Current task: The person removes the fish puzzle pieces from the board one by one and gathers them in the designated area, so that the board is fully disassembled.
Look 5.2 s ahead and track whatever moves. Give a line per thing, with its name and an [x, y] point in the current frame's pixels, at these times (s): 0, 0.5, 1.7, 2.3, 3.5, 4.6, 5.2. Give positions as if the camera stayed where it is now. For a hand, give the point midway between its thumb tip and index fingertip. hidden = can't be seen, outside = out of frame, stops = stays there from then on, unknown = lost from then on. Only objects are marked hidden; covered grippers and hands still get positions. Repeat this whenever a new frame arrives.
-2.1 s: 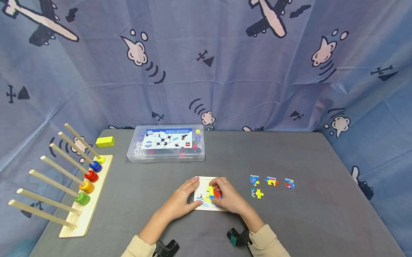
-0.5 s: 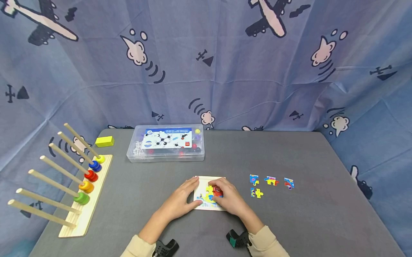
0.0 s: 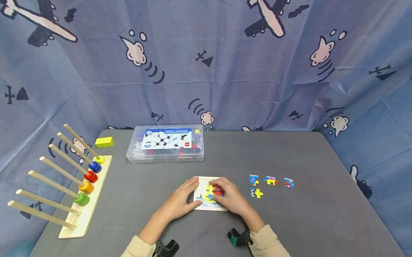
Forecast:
yellow puzzle piece: [210, 192] [213, 191] [266, 193] [272, 194] stops
right hand: [217, 190] [219, 188] [271, 190] [277, 193] [268, 191] [226, 192] [223, 194]

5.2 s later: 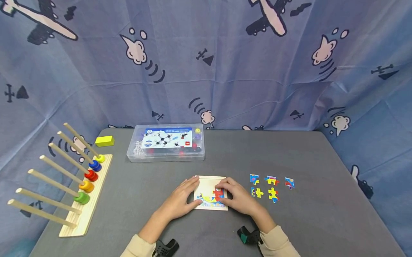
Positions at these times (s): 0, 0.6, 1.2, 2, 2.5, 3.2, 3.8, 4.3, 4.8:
red puzzle piece: [219, 193] [219, 193] [219, 194] [230, 188] [259, 189] [288, 194] [290, 198] stops
right hand: [223, 193] [223, 193] [224, 191] [235, 187] [265, 187] [292, 193] [295, 197] [295, 197] [278, 192]

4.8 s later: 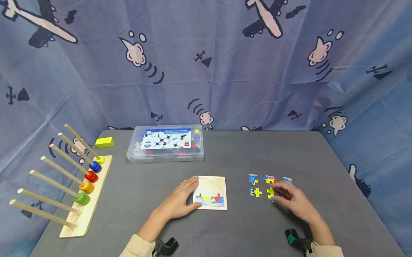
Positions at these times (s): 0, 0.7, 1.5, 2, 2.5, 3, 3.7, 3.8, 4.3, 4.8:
light blue corner puzzle piece: [201, 201] [201, 201] [200, 201] [200, 201] [200, 201] [201, 198] [212, 196] [218, 196] [248, 203] [257, 207]
right hand: [277, 191] [221, 194] [208, 198] [208, 199] [208, 198] [208, 196] [220, 194] [225, 195] [254, 202] [263, 206]

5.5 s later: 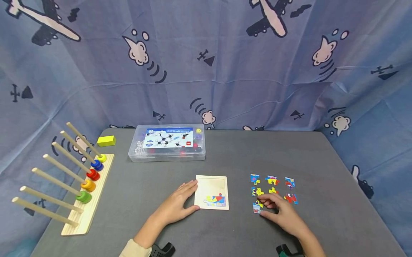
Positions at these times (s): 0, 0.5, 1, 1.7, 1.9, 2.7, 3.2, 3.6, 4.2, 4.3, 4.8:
yellow and blue edge puzzle piece: [212, 201] [212, 201] [212, 201] [212, 201] [211, 201] [211, 200] [212, 199] [215, 196] [240, 197] [246, 198] [269, 203]
right hand: [264, 204] [249, 200] [227, 197] [215, 202] [215, 203] [216, 201] [217, 198] [219, 195] [245, 195] [251, 197] [273, 201]

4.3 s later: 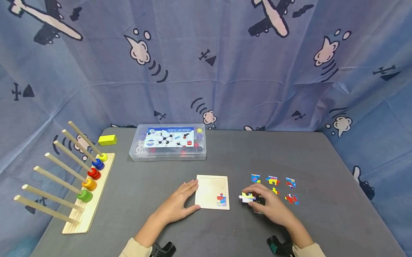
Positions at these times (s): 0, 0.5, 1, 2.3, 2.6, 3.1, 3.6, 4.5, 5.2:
yellow and blue edge puzzle piece: [247, 198] [270, 204] [278, 211] stops
right hand: [251, 197] [274, 201] [281, 210] [275, 203] [263, 201] [239, 197] [229, 197] stops

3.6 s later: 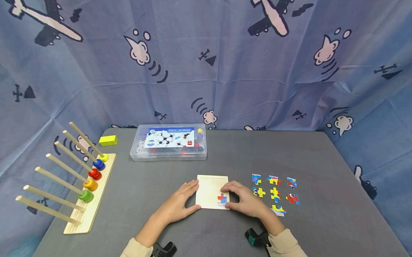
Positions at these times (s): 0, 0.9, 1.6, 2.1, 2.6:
red and blue corner puzzle piece: [222, 200] [222, 201] [224, 200] [246, 199] [277, 204]
right hand: [229, 197] [228, 199] [231, 198] [253, 198] [282, 202]

